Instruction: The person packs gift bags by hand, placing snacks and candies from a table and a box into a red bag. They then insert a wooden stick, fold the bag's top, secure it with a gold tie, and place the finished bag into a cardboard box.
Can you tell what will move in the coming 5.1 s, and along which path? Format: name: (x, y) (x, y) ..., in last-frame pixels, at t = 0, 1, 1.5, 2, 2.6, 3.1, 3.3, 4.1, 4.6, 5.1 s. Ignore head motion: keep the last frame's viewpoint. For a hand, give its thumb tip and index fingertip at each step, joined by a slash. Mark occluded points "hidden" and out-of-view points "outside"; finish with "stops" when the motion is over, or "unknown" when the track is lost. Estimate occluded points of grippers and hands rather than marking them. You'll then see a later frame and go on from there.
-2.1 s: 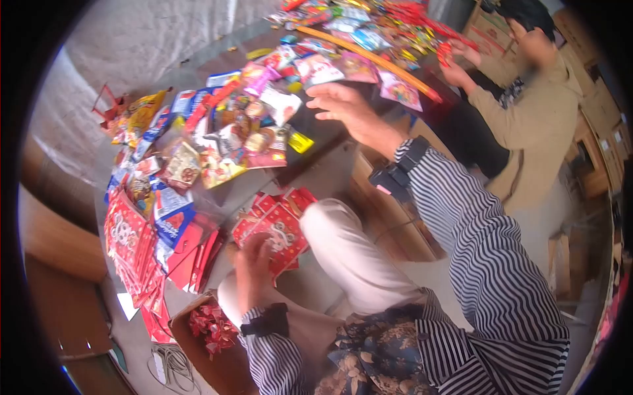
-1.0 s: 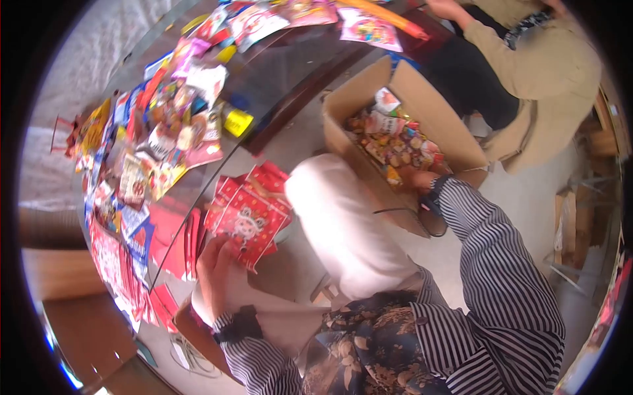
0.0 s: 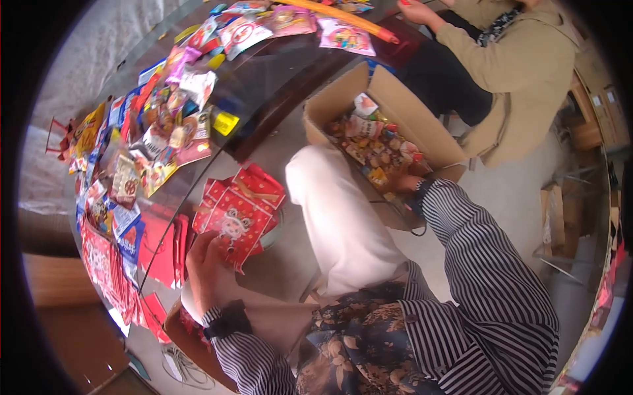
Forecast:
yellow snack packet: (381, 178) (186, 117) (139, 256) (127, 249) (126, 246) (124, 245) (127, 248) (124, 238) (128, 245) (128, 245)
white snack packet: hidden (170, 90) (155, 203) stops
orange and red snack packet: hidden hidden hidden hidden hidden hidden (404, 158) (393, 155) (199, 136) (127, 177)
left hand: (214, 240)/(218, 234) (214, 247)/(214, 238) (160, 247)/(159, 241) (155, 249)/(144, 240) (145, 258)/(143, 246) (142, 247)/(141, 247) (143, 253)/(140, 246) (143, 243)/(138, 239) (176, 238)/(172, 233) (176, 238)/(165, 227)
right hand: (381, 194)/(385, 177) (187, 75)/(171, 91) (268, 118)/(258, 117) (399, 134)/(396, 131) (391, 171)/(389, 153) (399, 191)/(382, 173) (392, 185)/(379, 172) (394, 150)/(388, 139) (169, 126)/(169, 118) (185, 125)/(182, 129)

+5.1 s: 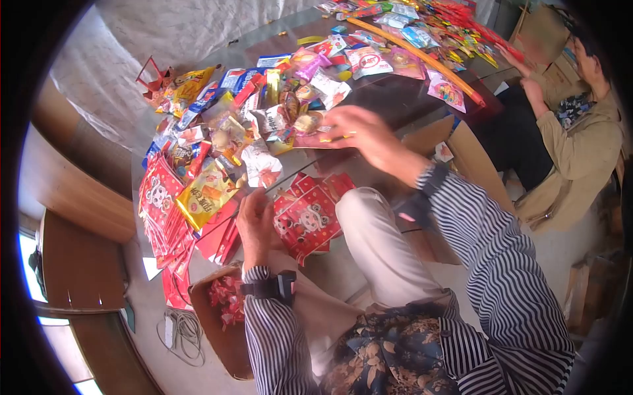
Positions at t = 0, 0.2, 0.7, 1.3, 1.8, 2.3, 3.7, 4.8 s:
bunch of white and red snack packets: (441, 164) (441, 164) (441, 164) (439, 156) (432, 163) (446, 169) (369, 77) (369, 83)
left hand: (269, 205)/(262, 191) (266, 204)/(262, 192) (259, 200)/(260, 196) (251, 197)/(255, 200) (254, 194)/(259, 201) (254, 198)/(257, 199) (271, 212)/(272, 209) (268, 208)/(270, 206)
right hand: (338, 112)/(327, 115) (441, 135)/(434, 137) (452, 173)/(457, 170) (433, 164)/(447, 148) (434, 167)/(438, 164) (448, 169)/(452, 169) (381, 75)/(388, 73) (454, 131)/(448, 129)

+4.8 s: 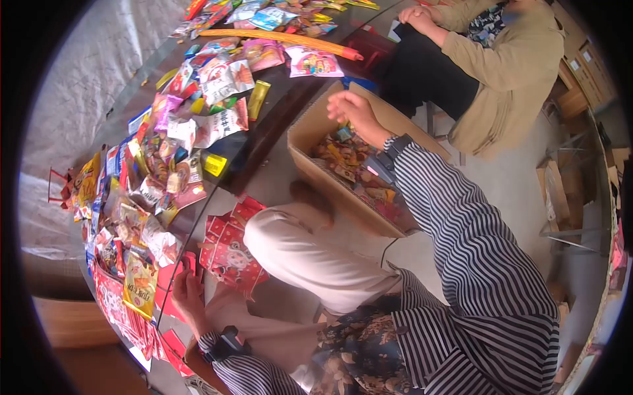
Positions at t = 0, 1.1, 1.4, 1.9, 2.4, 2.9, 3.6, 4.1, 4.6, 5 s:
bunch of gold and white snack packets: hidden hidden (326, 168) (329, 164) (351, 142) (257, 123) (125, 210) (129, 192) stops
left hand: (189, 274)/(191, 271) (192, 267)/(195, 266) (193, 265)/(197, 265) (198, 266)/(201, 264) (198, 272)/(200, 268) (205, 279)/(203, 273) (195, 276)/(194, 271) (192, 273)/(177, 259) (191, 270)/(191, 264) (195, 268)/(196, 262)
right hand: (336, 103)/(330, 104) (325, 182)/(329, 153) (323, 175)/(324, 158) (335, 163)/(330, 150) (352, 143)/(349, 131) (253, 126)/(241, 110) (128, 201)/(103, 199) (209, 146)/(192, 135) (378, 162)/(377, 152) (385, 160)/(388, 148)

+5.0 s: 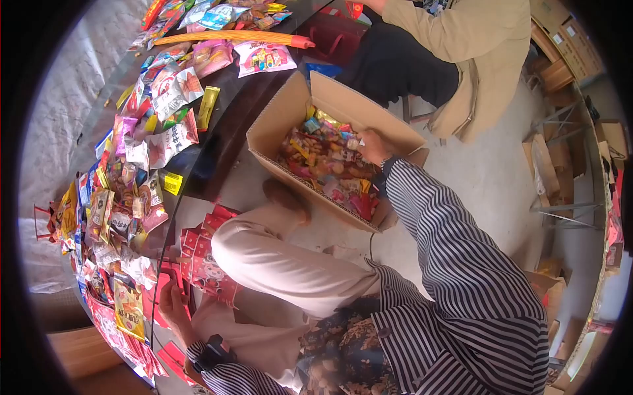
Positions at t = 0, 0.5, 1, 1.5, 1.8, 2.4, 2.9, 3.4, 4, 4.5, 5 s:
bunch of white and purple snack packets: (358, 144) (352, 149) (334, 168) (338, 179) (333, 171) (346, 151) (157, 135) (126, 168) stops
left hand: (173, 287)/(174, 280) (177, 285)/(179, 281) (180, 284)/(182, 279) (182, 284)/(184, 280) (183, 289)/(184, 284) (186, 287)/(185, 280) (187, 291)/(185, 284) (189, 290)/(187, 283) (185, 292)/(185, 285) (189, 287)/(190, 281) (189, 289)/(191, 283)
right hand: (356, 149)/(358, 136) (351, 162)/(352, 141) (340, 189)/(334, 171) (346, 203)/(335, 187) (342, 188)/(334, 177) (347, 143)/(338, 141) (136, 124)/(134, 129) (143, 141)/(140, 141) (347, 177)/(347, 171) (365, 184)/(355, 174) (362, 200)/(359, 190)

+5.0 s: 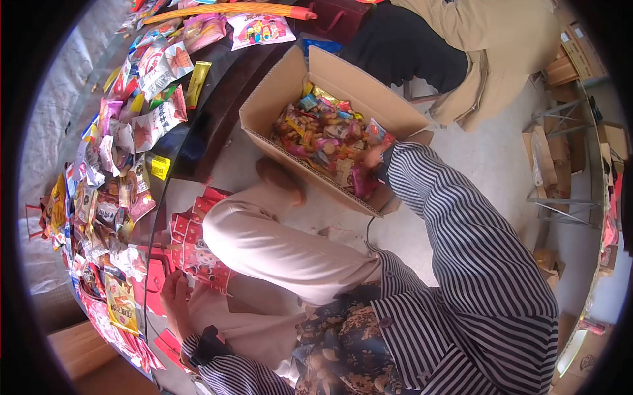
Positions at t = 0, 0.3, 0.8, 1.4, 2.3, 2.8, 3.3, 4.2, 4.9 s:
bunch of yellow, pink and red snack packets: (361, 180) (358, 181) (354, 164) (273, 101) (161, 96) stops
red cartoon gift bag: (202, 258) (202, 258) (202, 258) (202, 258) (202, 258) (204, 258) (213, 243) (207, 252) (205, 269)
left hand: (180, 279)/(182, 272) (180, 278)/(181, 272) (181, 279)/(180, 272) (181, 288)/(177, 277) (179, 289)/(175, 281) (172, 296)/(171, 289) (195, 281)/(192, 273) (204, 271)/(197, 266) (213, 310)/(208, 310)
right hand: (360, 182)/(357, 170) (355, 193)/(355, 191) (354, 174)/(354, 167) (276, 120)/(270, 108) (176, 111)/(177, 111) (164, 262)/(170, 260) (217, 203)/(220, 199) (206, 259)/(210, 253) (219, 301)/(213, 298)

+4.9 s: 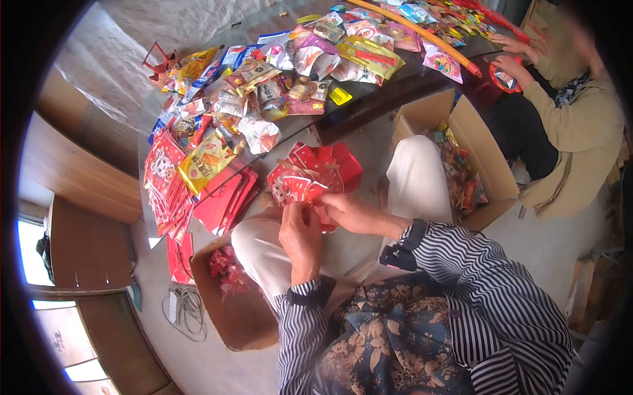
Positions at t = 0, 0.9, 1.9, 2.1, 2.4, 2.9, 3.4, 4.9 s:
white snack packet: (259, 133) (259, 133) (259, 133) (259, 133) (259, 133) (260, 117) (291, 161) hidden
red cartoon gift bag: (305, 193) (313, 206) (302, 213) (290, 212) (286, 205) (284, 201) (295, 197) (298, 205)
left hand: (312, 210)/(308, 207) (291, 221)/(288, 216) (298, 251)/(302, 243) (278, 242)/(274, 233) (272, 232)/(268, 226) (272, 226)/(270, 221) (278, 220)/(279, 212) (280, 214)/(279, 207)
right hand: (321, 209)/(314, 205) (341, 214)/(335, 194) (308, 204)/(313, 198) (293, 170)/(290, 156) (274, 158)/(252, 134) (271, 119)/(268, 111) (303, 144)/(300, 142) (249, 148)/(242, 143)

